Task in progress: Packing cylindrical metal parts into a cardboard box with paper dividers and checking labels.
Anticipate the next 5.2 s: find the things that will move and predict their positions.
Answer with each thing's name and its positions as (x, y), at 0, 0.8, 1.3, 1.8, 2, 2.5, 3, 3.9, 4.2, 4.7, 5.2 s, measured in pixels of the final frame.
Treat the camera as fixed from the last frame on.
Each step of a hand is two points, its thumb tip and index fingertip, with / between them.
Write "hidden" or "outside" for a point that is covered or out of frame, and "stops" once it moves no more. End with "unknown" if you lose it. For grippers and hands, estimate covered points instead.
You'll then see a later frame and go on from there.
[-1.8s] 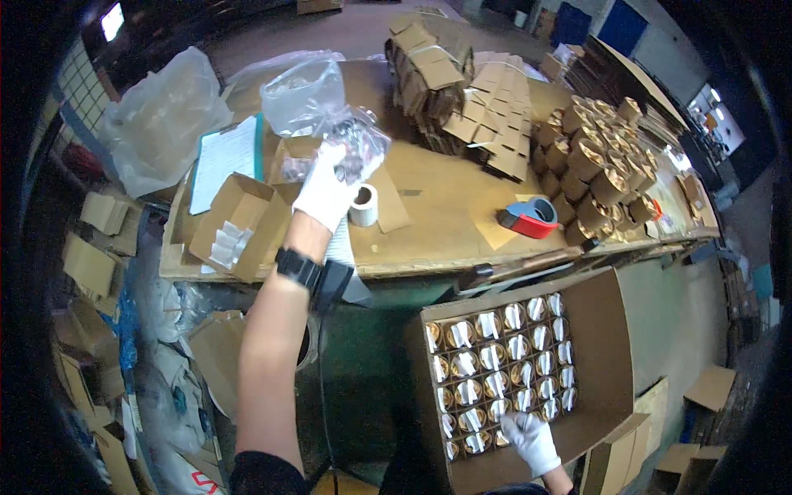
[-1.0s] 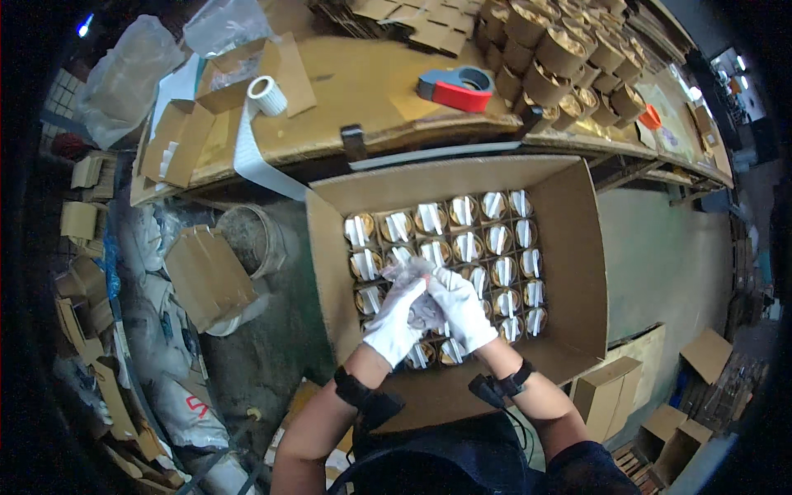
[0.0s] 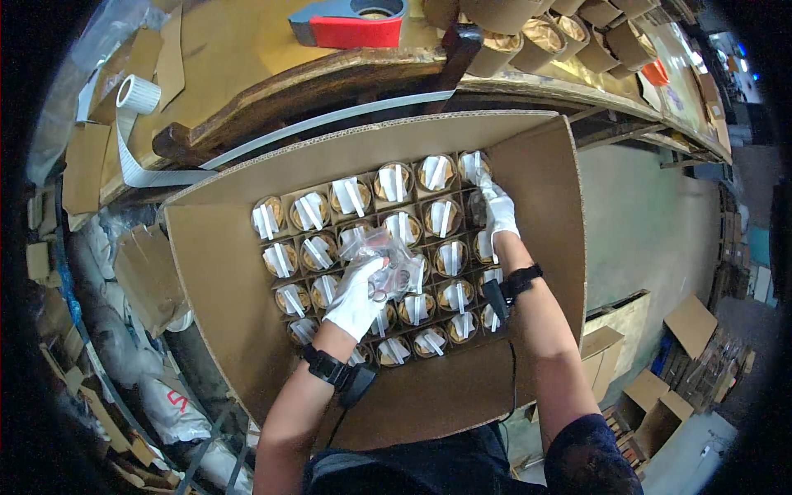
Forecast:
bunch of small clear plastic bags of rings: (385, 262) (374, 269) (372, 263) (352, 261) (354, 261) (348, 277) (328, 266) (305, 258) (309, 279) (310, 291) (318, 289)
small clear bag with ring: (476, 202) (467, 168) stops
small clear bag with ring: hidden (428, 229) (429, 172) stops
small clear bag with ring: hidden hidden (399, 248) (375, 238) (391, 196) (383, 184) stops
small clear bag with ring: hidden hidden hidden hidden hidden (355, 213) (343, 200) stops
small clear bag with ring: hidden hidden hidden hidden hidden hidden (357, 270) (327, 212) (305, 210) stops
small clear bag with ring: hidden hidden hidden hidden hidden hidden hidden hidden (307, 255) (259, 220) (259, 220)
left hand: (379, 261)/(382, 253) (376, 257)/(379, 248) (369, 257)/(372, 248) (350, 251)/(354, 243) (346, 251)/(349, 243) (343, 263)/(344, 254) (320, 259)/(320, 248) (294, 253)/(299, 249) (301, 265)/(306, 259) (293, 276)/(308, 267) (306, 283)/(311, 279)
right hand: (484, 174)/(474, 180) (438, 216)/(432, 215) (397, 244)/(397, 242) (382, 230)/(386, 236) (397, 198)/(395, 204) (363, 203)/(363, 207) (356, 271)/(363, 264) (327, 218)/(338, 221) (302, 248)/(321, 248) (296, 280)/(297, 259) (304, 264)/(313, 264)

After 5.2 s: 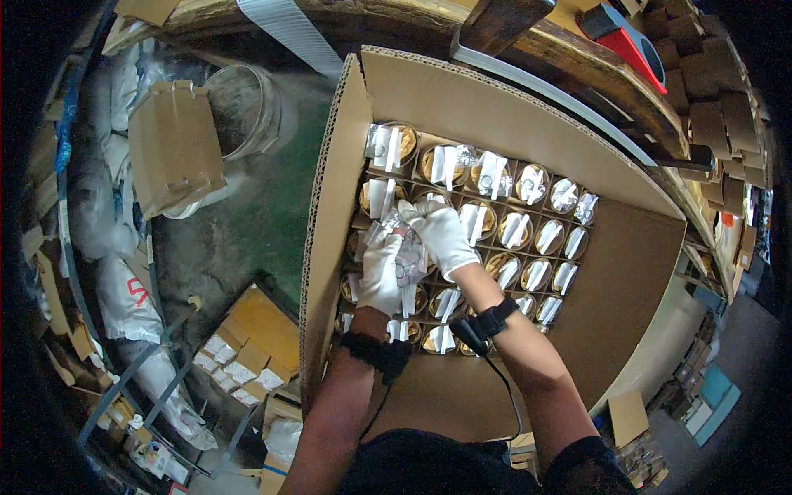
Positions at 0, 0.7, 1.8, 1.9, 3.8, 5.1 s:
bunch of small clear plastic bags of rings: (400, 247) (395, 259) (456, 309) (458, 308) (480, 307) (485, 316)
small clear bag with ring: (403, 213) (375, 196) stops
small clear bag with ring: hidden hidden (522, 248) (523, 249) (544, 234) (544, 234)
small clear bag with ring: hidden hidden hidden hidden (521, 295) (558, 273)
left hand: (390, 236)/(394, 233) (390, 245)/(398, 245) (467, 292)/(474, 298) (470, 291)/(476, 298) (489, 295)/(489, 295) (502, 297)/(499, 301)
right hand: (403, 216)/(410, 220) (428, 225)/(426, 219) (531, 238)/(521, 237) (533, 238)/(523, 236) (525, 300)/(523, 294) (506, 310)/(504, 302)

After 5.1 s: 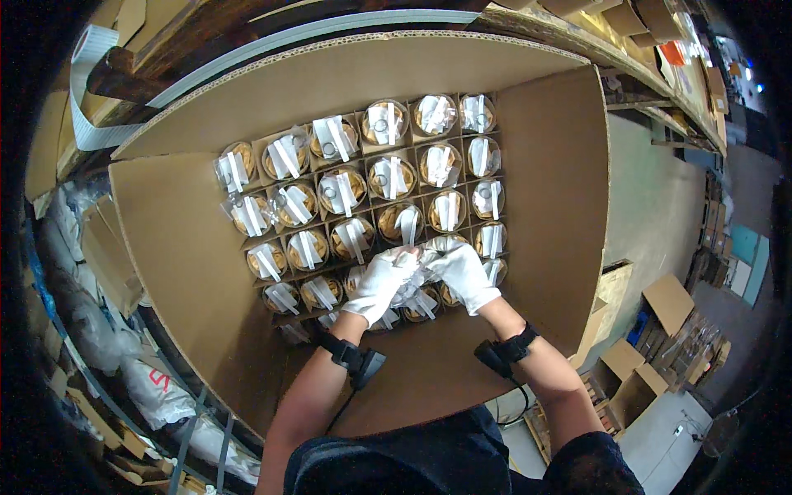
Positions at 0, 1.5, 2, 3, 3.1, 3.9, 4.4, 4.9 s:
bunch of small clear plastic bags of rings: (406, 280) (372, 279) (367, 290) (322, 302) (317, 303) (321, 316) (333, 322) (329, 326)
small clear bag with ring: (428, 257) (446, 211) stops
small clear bag with ring: hidden hidden (382, 275) (353, 237) stops
small clear bag with ring: hidden hidden hidden (321, 256) (321, 264) (265, 262) stops
left hand: (414, 253)/(419, 256) (378, 261)/(376, 251) (372, 265)/(375, 261) (318, 291)/(322, 284) (313, 287)/(315, 281) (306, 294)/(317, 300) (337, 312)/(342, 315) (336, 310)/(339, 309)
right hand: (428, 264)/(423, 256) (411, 223)/(409, 235) (381, 280)/(383, 277) (334, 255)/(341, 247) (332, 264)/(335, 261) (317, 310)/(325, 298) (326, 288)/(335, 281) (319, 306)/(337, 294)

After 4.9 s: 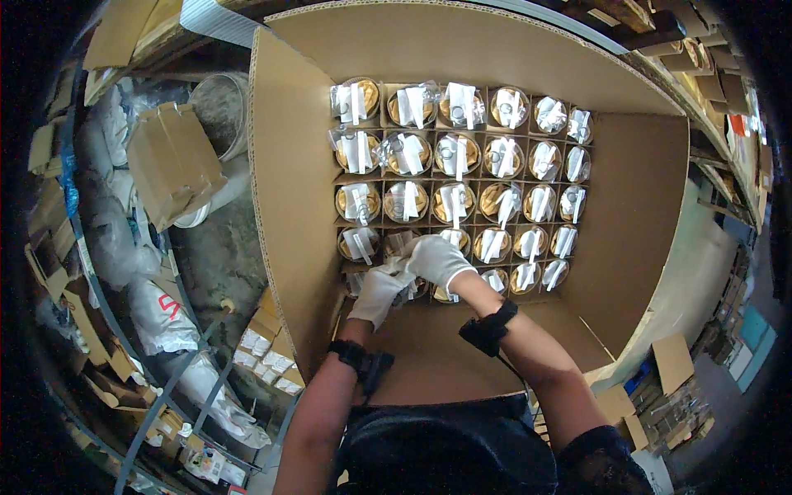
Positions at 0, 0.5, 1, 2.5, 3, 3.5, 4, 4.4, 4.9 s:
bunch of small clear plastic bags of rings: (398, 285) (415, 295) (414, 288) (455, 286) (463, 293) (474, 292) (491, 295) (495, 303) (483, 305)
small clear bag with ring: hidden hidden (424, 258) (448, 245) stops
small clear bag with ring: hidden hidden hidden (477, 266) (490, 245) stops
small clear bag with ring: hidden hidden hidden hidden (487, 278) (531, 241) stops
small clear bag with ring: hidden hidden hidden hidden hidden (547, 260) (568, 243) stops
small clear bag with ring: hidden hidden hidden hidden hidden hidden hidden (520, 292) (544, 282)
left hand: (411, 271)/(412, 270) (427, 293)/(432, 291) (422, 284)/(429, 283) (466, 281)/(465, 280) (472, 286)/(470, 285) (481, 290)/(482, 290) (501, 295)/(497, 295) (502, 296)/(499, 301) (496, 301)/(491, 298)
right hand: (395, 262)/(413, 256) (410, 224)/(421, 236) (426, 263)/(438, 261) (479, 265)/(482, 272) (489, 278)/(490, 277) (536, 259)/(536, 251) (560, 248)/(563, 247) (507, 309)/(508, 300) (539, 285)/(546, 280)

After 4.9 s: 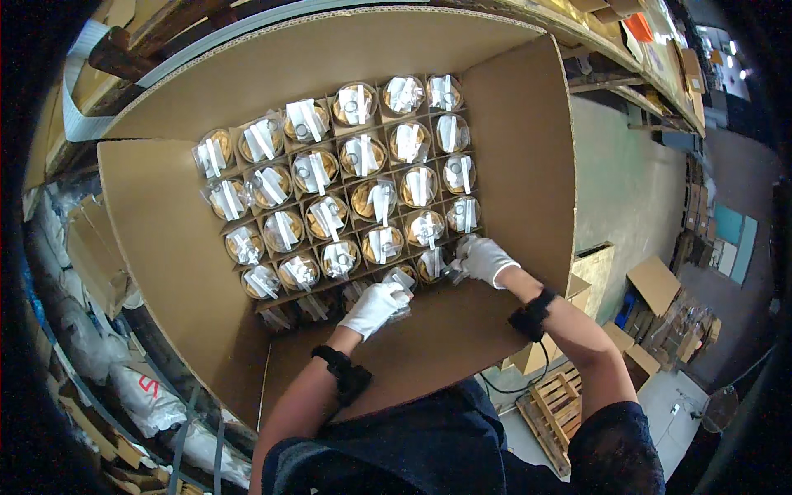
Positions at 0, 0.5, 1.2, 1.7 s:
bunch of small clear plastic bags of rings: (398, 304) (405, 306) (365, 304) (344, 309)
small clear bag with ring: hidden (423, 284) (437, 256) (429, 264)
left hand: (410, 298)/(407, 295) (411, 298)/(408, 298) (371, 300)/(372, 302) (345, 289)/(351, 297)
right hand: (456, 266)/(464, 259) (417, 289)/(426, 288) (435, 257)/(443, 256) (356, 317)/(366, 301)

